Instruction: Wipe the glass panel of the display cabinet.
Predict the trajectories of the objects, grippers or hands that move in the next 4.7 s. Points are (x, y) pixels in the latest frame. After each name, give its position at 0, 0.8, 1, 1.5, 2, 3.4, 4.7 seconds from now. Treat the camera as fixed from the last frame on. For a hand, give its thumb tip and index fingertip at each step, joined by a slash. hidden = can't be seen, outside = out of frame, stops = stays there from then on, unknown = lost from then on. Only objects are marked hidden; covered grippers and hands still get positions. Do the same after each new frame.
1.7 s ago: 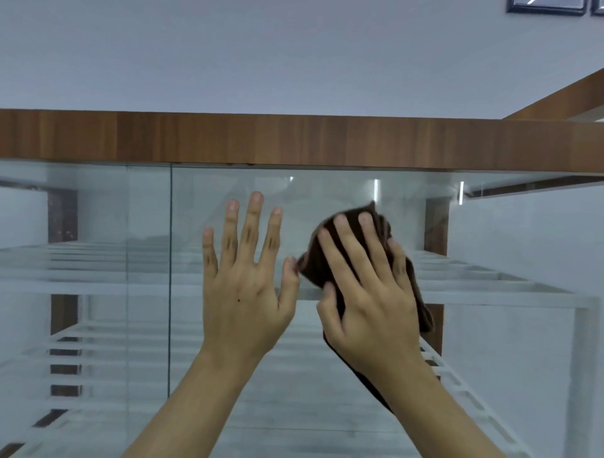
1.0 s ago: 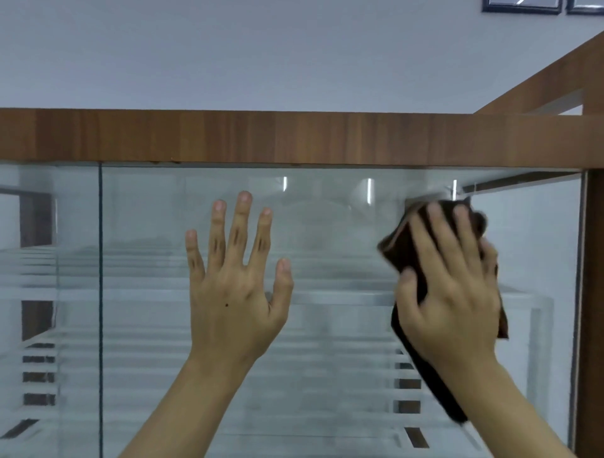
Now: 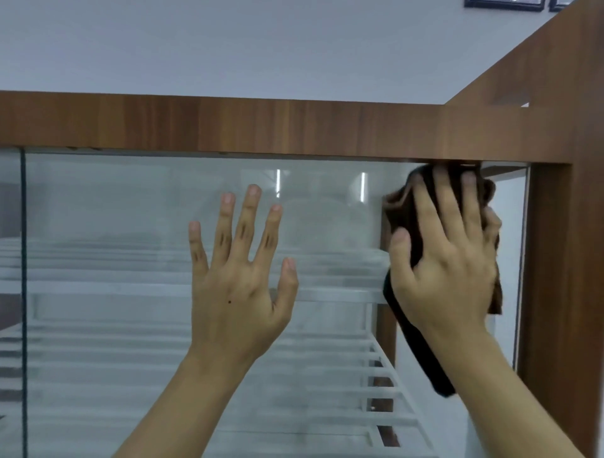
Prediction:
dark brown cleaning cloth: (442, 250) (479, 292) (470, 248) (471, 309) (460, 372) (418, 396) (189, 449)
left hand: (282, 256)/(266, 200) (351, 260)/(335, 204) (352, 259)/(336, 205) (337, 313)/(321, 258) (315, 353)/(298, 300) (257, 384)/(242, 330) (113, 392)/(103, 342)
right hand: (407, 231)/(427, 181) (435, 279)/(444, 227) (431, 224)/(452, 176) (427, 290)/(446, 241) (427, 344)/(445, 297) (385, 361)/(411, 313) (169, 441)/(177, 388)

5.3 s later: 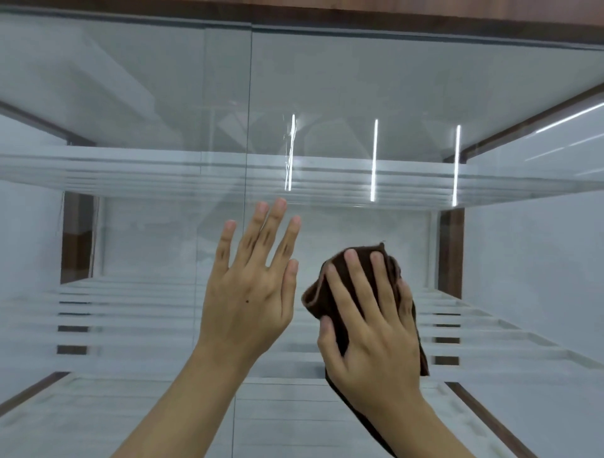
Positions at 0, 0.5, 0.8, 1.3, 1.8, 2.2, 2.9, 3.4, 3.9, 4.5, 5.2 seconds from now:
dark brown cleaning cloth: (364, 316) (355, 308) (366, 369) (377, 427) (390, 434) (371, 442) (462, 412) (516, 406) (553, 421) (599, 411) (593, 425)
left hand: (286, 258)/(284, 211) (280, 281)/(278, 235) (286, 331)/(276, 284) (283, 376)/(273, 323) (276, 396)/(265, 335) (288, 399)/(274, 339) (358, 417)/(342, 359) (380, 420)/(363, 358) (437, 419)/(421, 361) (492, 424)/(475, 364) (521, 427)/(499, 368)
right hand: (330, 302)/(338, 251) (322, 291)/(333, 242) (332, 352)/(344, 299) (341, 412)/(348, 356) (356, 406)/(365, 349) (341, 436)/(340, 377) (429, 395)/(439, 339) (476, 382)/(487, 327) (521, 402)/(528, 346) (573, 387)/(588, 336) (556, 415)/(561, 362)

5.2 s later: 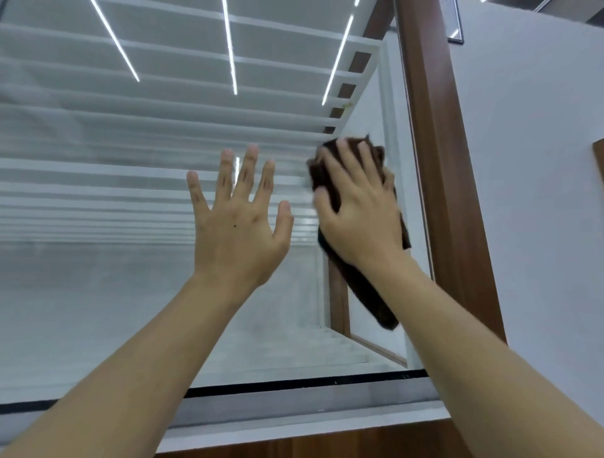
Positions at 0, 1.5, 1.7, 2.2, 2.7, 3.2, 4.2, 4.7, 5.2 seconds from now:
dark brown cleaning cloth: (359, 212) (349, 307) (398, 284) (376, 291) (294, 300) (182, 313) (66, 318) (42, 304) (1, 364)
left hand: (281, 202)/(265, 157) (265, 247)/(249, 196) (263, 255)/(246, 204) (217, 275)/(207, 222) (122, 274)/(121, 221) (57, 275)/(59, 218) outside outside outside
right hand: (320, 200)/(324, 158) (318, 318)/(316, 261) (365, 254)/(377, 210) (335, 264)/(341, 217) (257, 289)/(265, 233) (156, 314)/(165, 252) (22, 324)/(43, 251) outside/(13, 231) outside

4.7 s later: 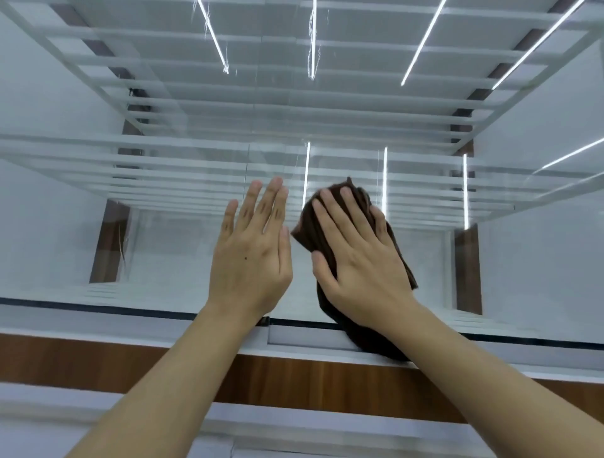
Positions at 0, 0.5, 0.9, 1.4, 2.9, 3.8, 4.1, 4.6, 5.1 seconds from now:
dark brown cleaning cloth: (351, 257) (334, 296) (411, 305) (512, 312) (490, 283) (319, 30) outside outside outside
left hand: (280, 227)/(279, 182) (287, 253)/(279, 206) (360, 265)/(349, 216) (460, 273)/(441, 222) (420, 268)/(410, 221) outside outside outside outside
right hand: (318, 252)/(323, 201) (319, 328)/(283, 313) (401, 331)/(363, 317) (500, 334)/(460, 316) (458, 281)/(446, 242) (332, 6)/outside outside outside outside

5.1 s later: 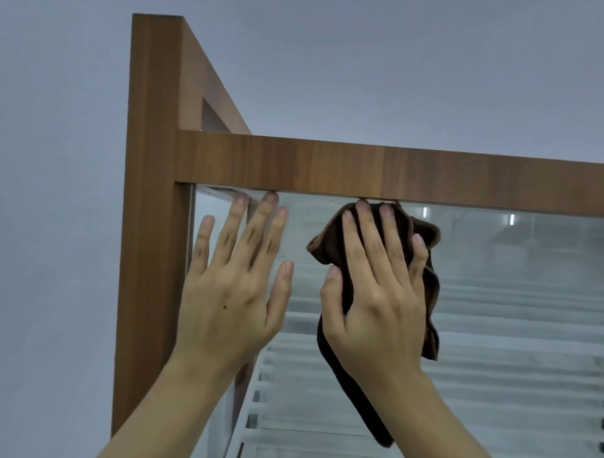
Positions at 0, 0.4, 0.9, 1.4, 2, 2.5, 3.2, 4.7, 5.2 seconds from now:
dark brown cleaning cloth: (376, 293) (373, 313) (396, 336) (366, 354) (437, 346) (433, 361) (548, 327) outside outside
left hand: (278, 259)/(267, 204) (265, 257)/(256, 204) (265, 257)/(256, 205) (252, 258)/(247, 206) (287, 274)/(261, 217) (312, 281)/(294, 224) (384, 291)/(373, 232) (531, 312)/(514, 256) (553, 346)/(532, 288)
right hand: (340, 264)/(356, 212) (342, 282)/(361, 226) (360, 309)/(372, 251) (342, 325)/(345, 264) (408, 312)/(415, 251) (391, 339)/(388, 276) (502, 297)/(523, 239) outside outside

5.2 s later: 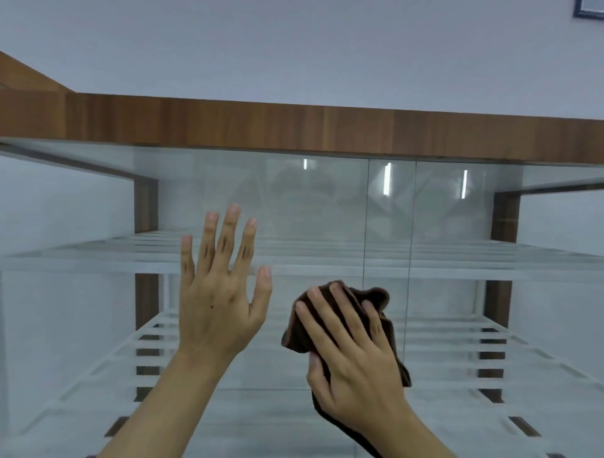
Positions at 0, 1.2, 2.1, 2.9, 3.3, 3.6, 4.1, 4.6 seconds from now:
dark brown cleaning cloth: (347, 349) (371, 386) (260, 381) (202, 357) (158, 379) (76, 358) (58, 353) (32, 365)
left hand: (259, 265)/(242, 217) (234, 329)/(214, 283) (180, 337)/(162, 294) (83, 344)/(61, 299) (29, 337)/(9, 290) (15, 347)/outside outside outside
right hand: (322, 344)/(312, 291) (342, 354)/(350, 305) (236, 366)/(235, 317) (177, 330)/(194, 280) (135, 358)/(140, 309) (52, 353)/(53, 302) (35, 334)/(39, 283) (13, 355)/(12, 304)

